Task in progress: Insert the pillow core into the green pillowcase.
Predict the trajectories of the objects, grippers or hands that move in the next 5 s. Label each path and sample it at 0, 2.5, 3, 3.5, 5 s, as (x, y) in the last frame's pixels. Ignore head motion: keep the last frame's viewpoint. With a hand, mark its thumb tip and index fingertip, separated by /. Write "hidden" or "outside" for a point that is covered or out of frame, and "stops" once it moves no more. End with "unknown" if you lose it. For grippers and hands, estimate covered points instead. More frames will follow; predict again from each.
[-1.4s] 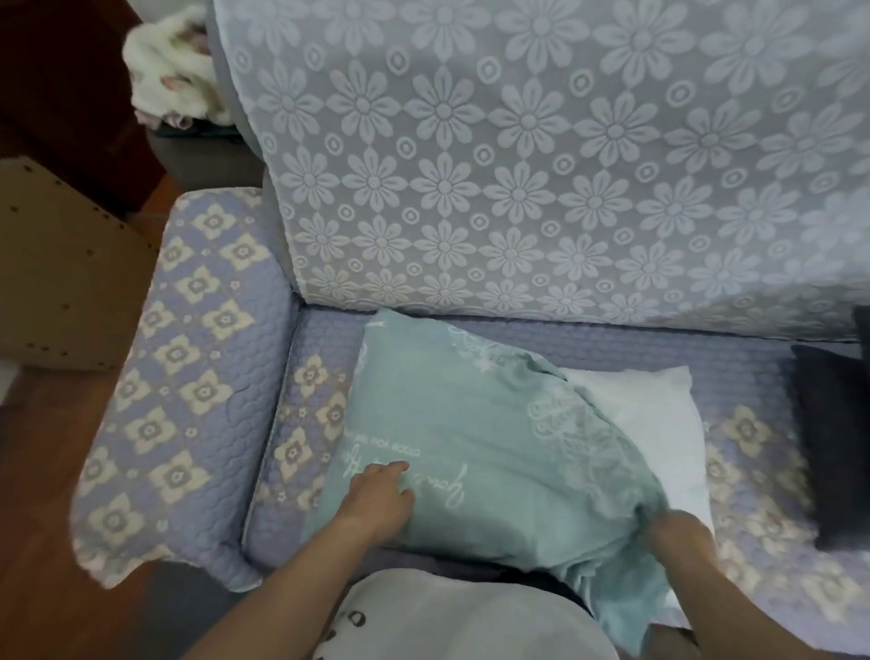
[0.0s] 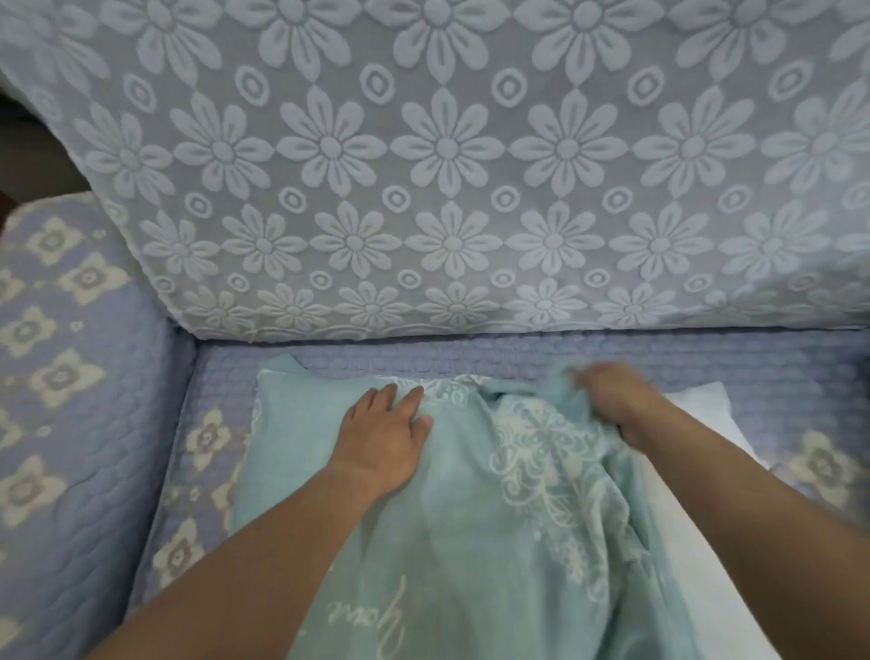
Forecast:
green patterned pillowcase: (462, 524) (470, 584) (519, 552) (623, 641) hidden
left hand: (423, 412)/(416, 382) outside (508, 578)/(491, 511) outside unknown
right hand: (580, 391)/(582, 401) outside (820, 436)/(823, 448) outside unknown

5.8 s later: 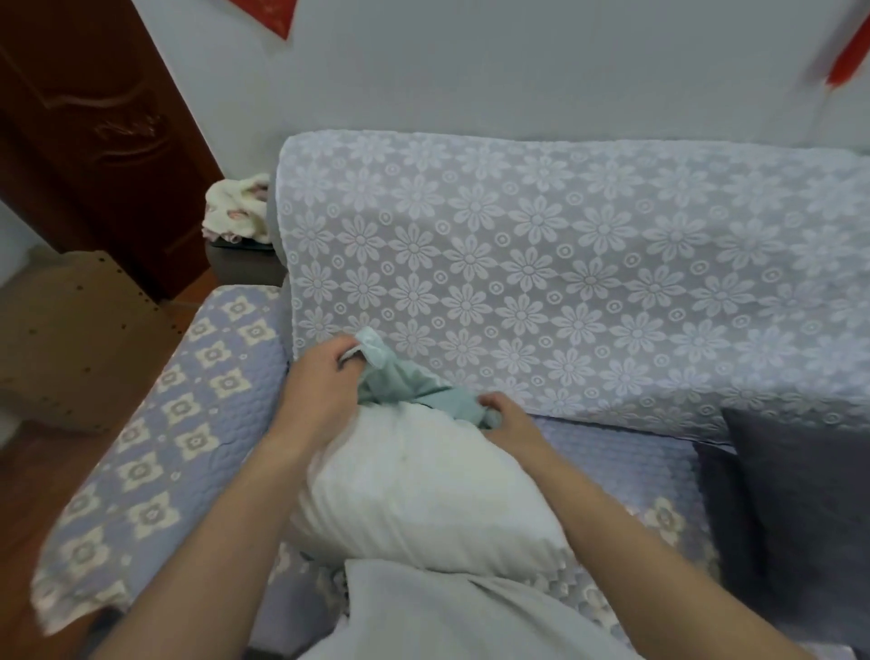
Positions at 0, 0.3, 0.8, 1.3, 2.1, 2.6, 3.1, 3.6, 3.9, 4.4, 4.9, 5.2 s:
green patterned pillowcase: (415, 384) (415, 428) (433, 413) (398, 397) (361, 192) (660, 306) (487, 514) (507, 480) (544, 497) (535, 491) (543, 385) (489, 326)
white pillow core: (421, 490) (427, 520) (420, 522) (412, 486) (392, 328) (543, 401) (600, 465) (600, 465) (600, 465) (600, 465) (641, 275) (617, 161)
left hand: (361, 349)/(376, 359) (361, 451)/(371, 466) (315, 443)/(333, 447) (276, 398)/(297, 401) (189, 99)/(226, 109) (556, 135)/(566, 128) (515, 481)/(529, 467) (539, 423)/(527, 414) (580, 400)/(585, 397) (570, 404)/(558, 407) (458, 244)/(459, 252) (375, 197)/(387, 210)
right hand: (465, 436)/(472, 412) (471, 444)/(480, 390) (539, 382)/(517, 379) (529, 407)/(522, 429) (504, 116)/(504, 147) (780, 366)/(766, 359) (607, 539)/(612, 520) (578, 503)/(596, 512) (647, 547)/(647, 562) (644, 543)/(642, 555) (704, 372)/(700, 379) (682, 305)/(664, 329)

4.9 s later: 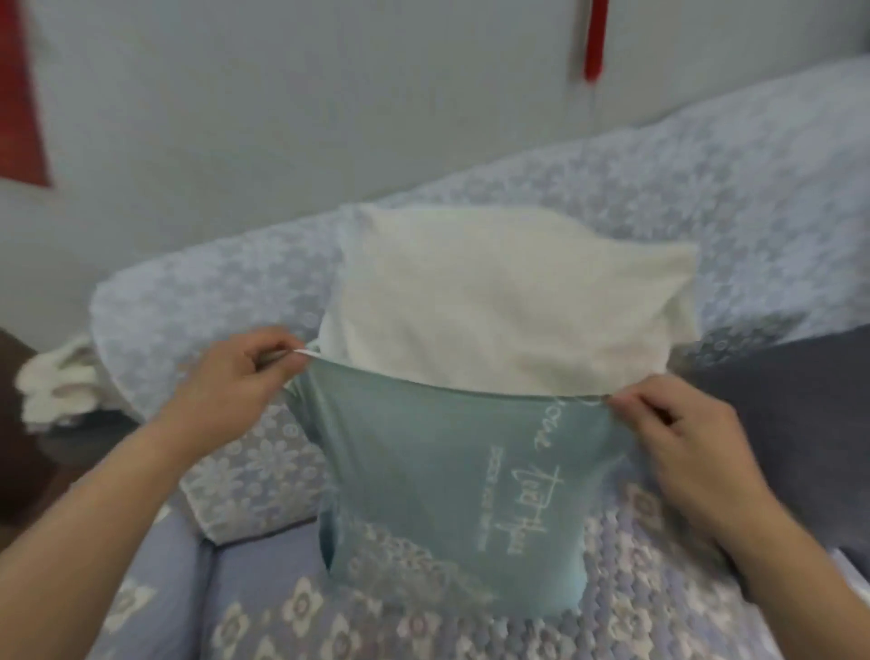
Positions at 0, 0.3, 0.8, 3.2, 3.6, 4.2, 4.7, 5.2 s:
green patterned pillowcase: (455, 490) (353, 472) outside (453, 548) (460, 573) (340, 619) (348, 638) (351, 631)
white pillow core: (510, 306) (426, 217) (356, 383) hidden outside (475, 646) outside outside
left hand: (302, 360)/(305, 369) (150, 368)/(173, 377) (85, 416)/(100, 438) unknown
right hand: (606, 399)/(605, 412) (547, 367)/(544, 391) (360, 532)/(379, 552) (453, 594)/(461, 549) (485, 533)/(476, 513) (465, 541)/(460, 545) (466, 563)/(463, 571) (472, 582)/(463, 605)

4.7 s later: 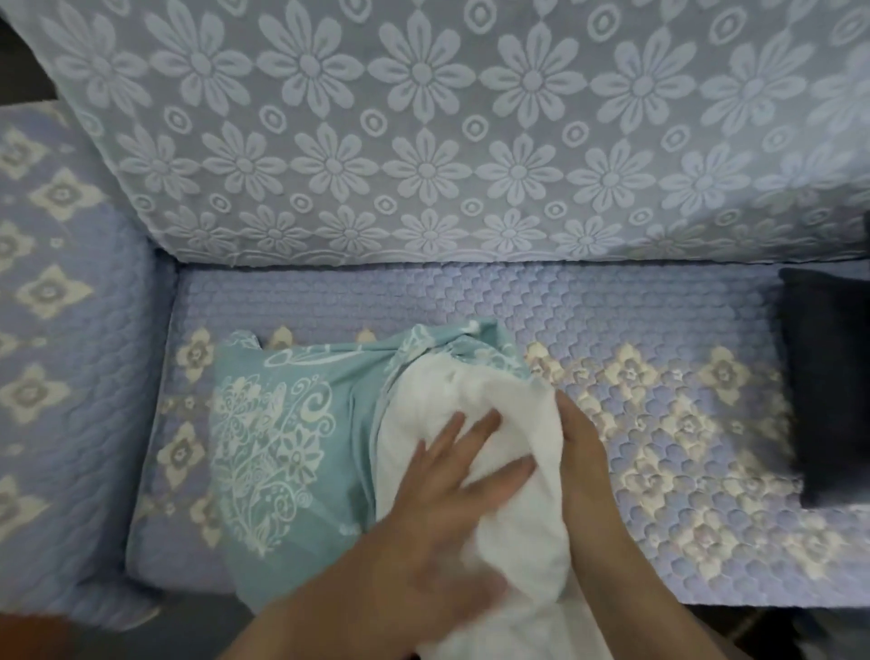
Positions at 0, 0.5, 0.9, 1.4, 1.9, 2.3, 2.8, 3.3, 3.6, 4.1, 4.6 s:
green patterned pillowcase: (326, 442) (333, 434) (334, 433) (304, 484) (366, 453) (395, 457) (413, 451) (432, 404) (431, 417) (430, 410) (478, 430)
white pillow core: (489, 510) (497, 567) (482, 578) (479, 614) (535, 521) (569, 518) (601, 503) (591, 512) (554, 498) (558, 478) (558, 437)
left hand: (533, 528)/(532, 417) (545, 535)/(556, 493) (503, 497)/(477, 486) outside/(482, 542) (533, 376)/(506, 354) (591, 531)/(585, 440) (579, 482)/(564, 410) (663, 464)/(638, 443) (587, 567)/(584, 500) (588, 481)/(584, 428) (568, 493)/(608, 485)
right hand: (522, 401)/(514, 409) (526, 428)/(501, 450) (563, 404)/(542, 428) (511, 476)/(539, 528) (539, 406)/(550, 440) (586, 410)/(598, 446) (659, 439)/(666, 439) (620, 469)/(607, 425) (584, 446)/(601, 461) (654, 565)/(665, 522) (672, 475)/(662, 462)

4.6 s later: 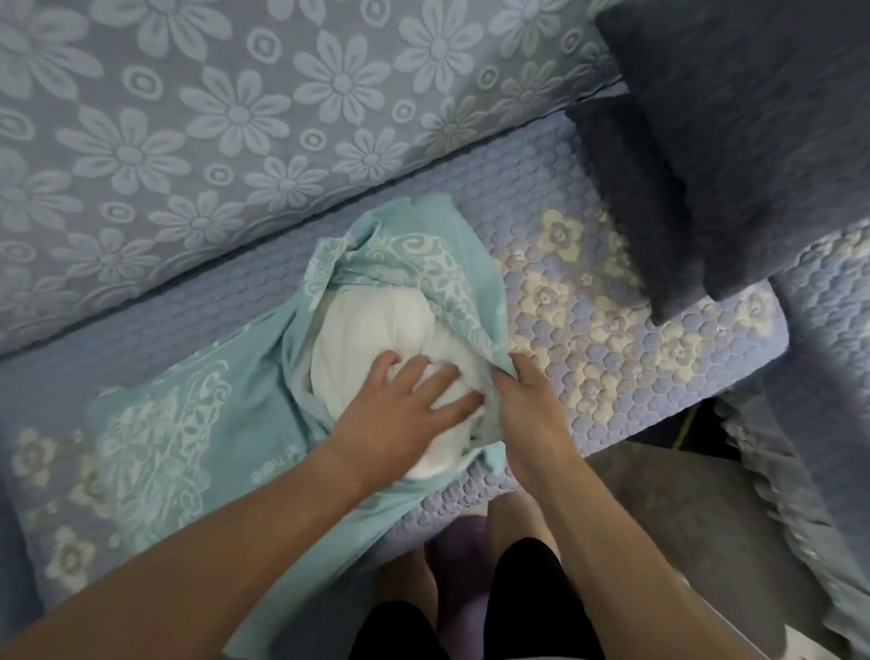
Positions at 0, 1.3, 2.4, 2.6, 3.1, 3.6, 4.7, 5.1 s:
green patterned pillowcase: (272, 415) (312, 420) (327, 392) (338, 388) (382, 424) (358, 413) (301, 426) hidden
white pillow core: (391, 374) (451, 378) hidden hidden (452, 395) hidden hidden hidden
left hand: (416, 423)/(456, 395) (464, 451)/(490, 416) (441, 456)/(417, 461) (502, 456)/(491, 461) (403, 320)/(448, 311) (370, 358)/(363, 366) (32, 76)/(92, 129) unknown
right hand: (487, 365)/(472, 358) (541, 383)/(533, 371) (449, 436)/(443, 442) (463, 464)/(445, 472) (483, 496)/(495, 506) (579, 422)/(573, 436) (560, 403)/(538, 421) unknown

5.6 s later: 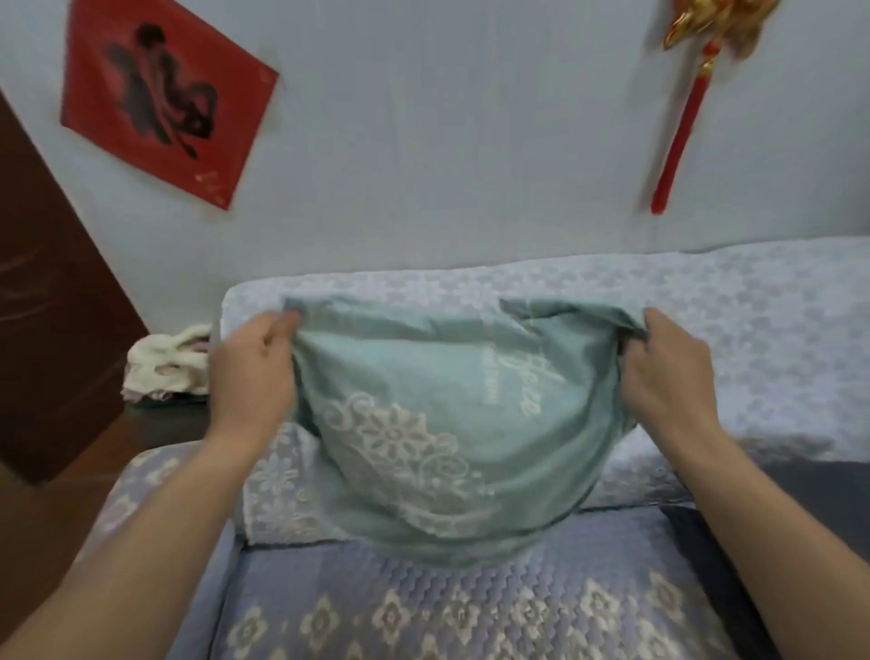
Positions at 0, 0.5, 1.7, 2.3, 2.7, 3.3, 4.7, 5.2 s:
green patterned pillowcase: (462, 422) (518, 549) (550, 607) (547, 611) (533, 628) (532, 634) (511, 642) (497, 560)
white pillow core: hidden (467, 509) (580, 596) hidden hidden hidden hidden hidden
left hand: (283, 305)/(276, 354) (498, 378)/(500, 368) (568, 566)/(587, 568) (577, 576)/(590, 568) (556, 595)/(559, 606) (572, 604)/(536, 605) outside (394, 581)/(406, 584)
right hand: (647, 333)/(639, 350) (685, 529)/(684, 541) (605, 624)/(608, 621) (585, 656)/outside outside outside outside (643, 584)/(632, 594)

